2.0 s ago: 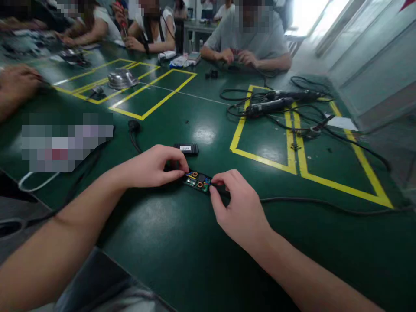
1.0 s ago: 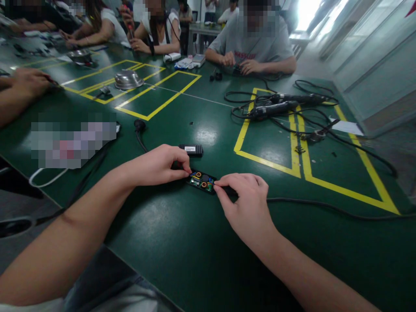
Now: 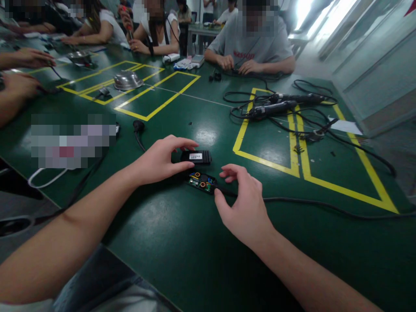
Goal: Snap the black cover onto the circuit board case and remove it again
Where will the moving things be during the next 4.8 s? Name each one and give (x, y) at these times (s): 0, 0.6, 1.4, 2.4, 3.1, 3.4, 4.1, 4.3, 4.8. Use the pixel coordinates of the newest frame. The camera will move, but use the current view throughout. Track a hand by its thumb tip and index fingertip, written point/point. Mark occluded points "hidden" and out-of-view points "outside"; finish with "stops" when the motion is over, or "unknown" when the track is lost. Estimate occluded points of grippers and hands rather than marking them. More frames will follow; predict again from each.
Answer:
black cover with white label: (196, 157) (201, 178) (201, 179) (191, 150) (190, 150) (190, 150) (190, 150) (190, 150) (197, 159)
left hand: (193, 166)/(197, 148) (195, 187)/(203, 174) (196, 188)/(205, 175) (190, 166)/(185, 162) (189, 177)/(189, 178) (186, 176)/(188, 176) (188, 175)/(185, 179) (192, 163)/(192, 165) (195, 168)/(200, 153)
right hand: (219, 189)/(220, 172) (211, 189)/(211, 180) (211, 190)/(211, 180) (217, 187)/(212, 190) (216, 188)/(213, 188) (217, 188)/(213, 188) (218, 189)/(214, 193) (216, 188)/(212, 184) (212, 190)/(217, 168)

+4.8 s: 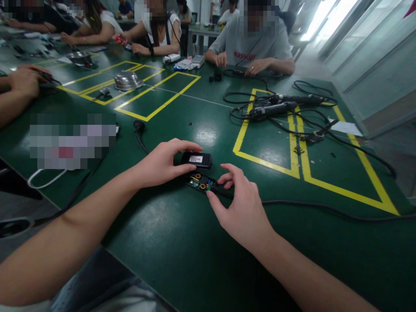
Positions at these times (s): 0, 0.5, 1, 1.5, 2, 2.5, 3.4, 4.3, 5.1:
black cover with white label: (197, 159) (201, 181) (204, 175) (191, 153) (190, 153) (190, 153) (188, 153) (201, 181) (196, 159)
left hand: (195, 168)/(200, 154) (199, 189)/(207, 177) (203, 181)/(207, 169) (188, 158)/(185, 155) (190, 179)/(186, 179) (188, 176)/(189, 177) (189, 157)/(192, 150) (196, 189)/(205, 177) (194, 164)/(195, 154)
right hand: (212, 191)/(217, 169) (209, 191)/(209, 181) (211, 190)/(213, 174) (215, 189)/(213, 189) (217, 189)/(212, 189) (220, 187)/(214, 189) (217, 189)/(214, 182) (207, 191)/(209, 181) (212, 191)/(215, 177)

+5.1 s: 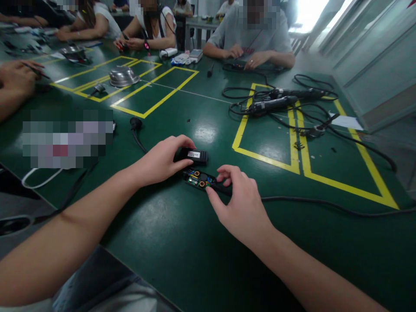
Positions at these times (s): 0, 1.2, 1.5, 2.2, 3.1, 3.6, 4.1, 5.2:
black cover with white label: (194, 156) (194, 151) (194, 151) (193, 151) (202, 177) (202, 178) (203, 177) (195, 150)
left hand: (193, 162)/(194, 152) (188, 172)/(188, 173) (187, 173)/(187, 172) (193, 162)/(197, 153) (194, 182)/(204, 171) (193, 183)/(203, 172) (195, 184)/(203, 171) (189, 173)/(191, 173)
right hand: (212, 188)/(214, 174) (218, 185)/(214, 186) (219, 185)/(214, 187) (218, 187)/(214, 185) (210, 189)/(211, 178) (211, 189)/(211, 178) (210, 189)/(214, 170) (216, 186)/(212, 186)

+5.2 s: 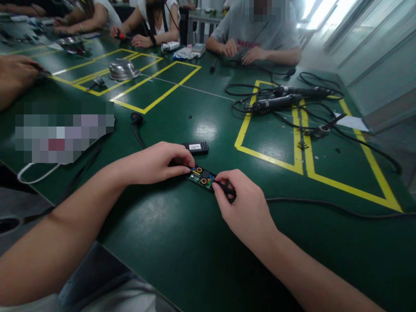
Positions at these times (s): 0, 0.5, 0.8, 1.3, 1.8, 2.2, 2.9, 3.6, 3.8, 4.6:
black cover with white label: (196, 148) (196, 148) (196, 148) (196, 148) (203, 156) (203, 175) (203, 175) (205, 163) (196, 148) (195, 147)
left hand: (190, 171)/(191, 171) (189, 171)/(186, 172) (189, 170)/(185, 172) (194, 161)/(193, 160) (196, 163)/(201, 151) (196, 181)/(203, 168) (193, 179)/(203, 169) (199, 170)/(201, 158) (190, 155)/(186, 149) (191, 174)/(187, 174)
right hand: (217, 184)/(213, 184) (221, 183)/(216, 186) (221, 183)/(216, 190) (222, 182)/(215, 186) (220, 186)/(220, 167) (214, 187)/(216, 169) (211, 183)/(212, 175) (212, 186)/(220, 166) (212, 185)/(218, 173) (218, 185)/(214, 187)

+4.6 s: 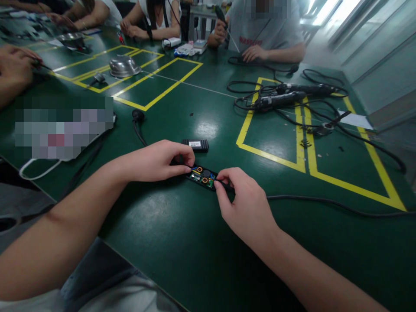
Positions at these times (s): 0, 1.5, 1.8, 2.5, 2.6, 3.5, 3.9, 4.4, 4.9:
black cover with white label: (196, 145) (196, 145) (196, 145) (196, 145) (196, 145) (206, 173) stops
left hand: (191, 172)/(188, 172) (189, 169)/(187, 170) (189, 169)/(187, 170) (189, 168)/(187, 171) (189, 163)/(189, 165) (196, 178)/(210, 157) (194, 179)/(205, 164) stops
right hand: (219, 182)/(214, 185) (224, 180)/(218, 184) (223, 180)/(218, 185) (224, 180)/(218, 186) (222, 180)/(217, 184) (212, 184)/(215, 171) (210, 181)/(212, 174) stops

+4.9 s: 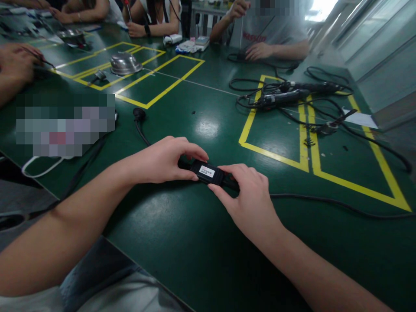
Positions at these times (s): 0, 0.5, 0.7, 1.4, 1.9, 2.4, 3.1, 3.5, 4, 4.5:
black cover with white label: (207, 172) (208, 173) (208, 171) (201, 145) (201, 145) (201, 145) (201, 145) (201, 145) (207, 161) (206, 177)
left hand: (196, 177)/(207, 164) (198, 178)/(207, 164) (200, 177)/(210, 162) (194, 170)/(193, 169) (193, 170)/(191, 170) (191, 167)/(194, 167) (190, 166)/(188, 169) (197, 154)/(203, 144) (199, 170)/(207, 155) (199, 185)/(211, 174)
right hand: (212, 181)/(214, 173) (212, 181)/(215, 173) (212, 182)/(218, 167) (221, 181)/(218, 182) (221, 180)/(217, 180) (225, 180)/(220, 180) (226, 181)/(221, 187) (224, 180)/(219, 179) (220, 189)/(222, 161) (212, 188)/(214, 172)

